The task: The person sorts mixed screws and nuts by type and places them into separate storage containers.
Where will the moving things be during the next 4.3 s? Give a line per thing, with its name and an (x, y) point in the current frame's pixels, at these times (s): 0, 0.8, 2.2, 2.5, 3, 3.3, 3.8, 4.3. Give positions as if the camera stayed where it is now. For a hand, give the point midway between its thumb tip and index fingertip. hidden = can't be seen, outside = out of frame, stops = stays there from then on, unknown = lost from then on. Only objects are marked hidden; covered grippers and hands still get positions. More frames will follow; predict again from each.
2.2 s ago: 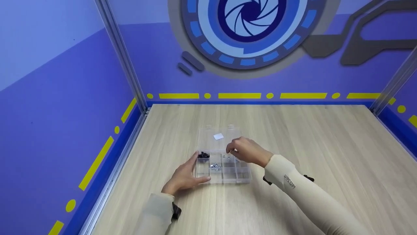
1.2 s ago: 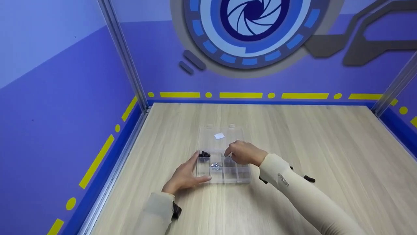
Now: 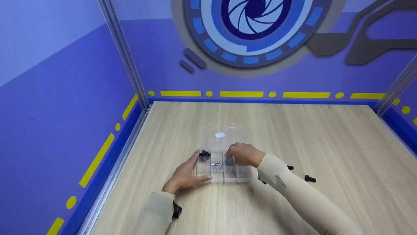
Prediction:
right hand: (234, 159) (234, 159) (276, 161) (283, 165) (288, 168) stops

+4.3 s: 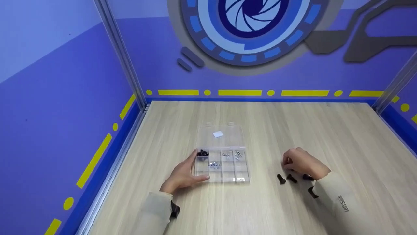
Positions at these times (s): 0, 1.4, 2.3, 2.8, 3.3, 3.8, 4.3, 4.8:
black bolt: (289, 167) (253, 151) (249, 161) (247, 168) (247, 169) (242, 171) (240, 175) (239, 175)
right hand: (285, 168) (255, 155) (251, 165) (249, 171) (248, 173) (244, 177) stops

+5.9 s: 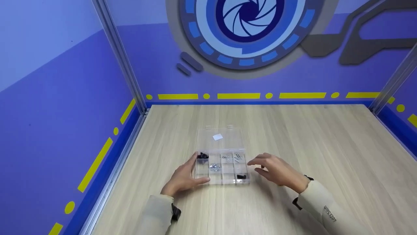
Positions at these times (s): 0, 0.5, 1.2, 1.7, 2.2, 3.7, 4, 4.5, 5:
black bolt: hidden hidden (280, 179) (280, 179) (280, 180) (266, 167) (258, 164) (246, 161) (243, 162)
right hand: (254, 170) (266, 174) (275, 183) (279, 184) (280, 183) (265, 173) (258, 169) (245, 166) (241, 168)

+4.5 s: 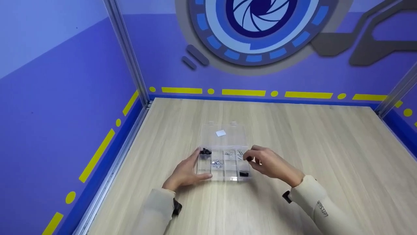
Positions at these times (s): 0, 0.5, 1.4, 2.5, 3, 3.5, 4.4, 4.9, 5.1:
black bolt: (250, 159) (247, 160) (246, 166) (244, 172) (244, 172) (245, 172) hidden hidden hidden
right hand: (249, 164) (245, 165) (248, 171) (247, 174) (247, 173) (258, 167) (301, 178) stops

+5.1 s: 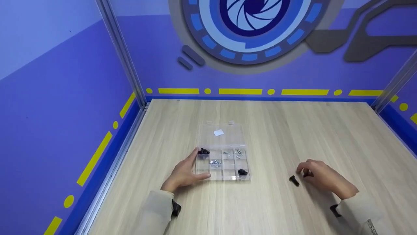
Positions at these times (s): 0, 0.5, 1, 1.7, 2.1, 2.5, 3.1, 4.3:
black bolt: (308, 174) (308, 174) (308, 175) (308, 175) (307, 174) (304, 170) (282, 159) (250, 162)
right hand: (302, 177) (302, 177) (302, 177) (303, 178) (303, 177) (302, 176) (280, 165) (251, 168)

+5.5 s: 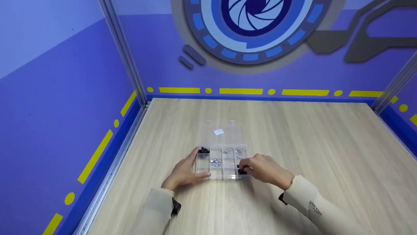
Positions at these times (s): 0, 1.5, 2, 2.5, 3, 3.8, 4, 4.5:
black bolt: (294, 181) (294, 181) (294, 181) (293, 177) (293, 177) (285, 171) (276, 169) (259, 166)
right hand: (246, 171) (263, 169) (284, 173) (288, 177) (289, 177) (283, 177) (276, 176) (259, 171)

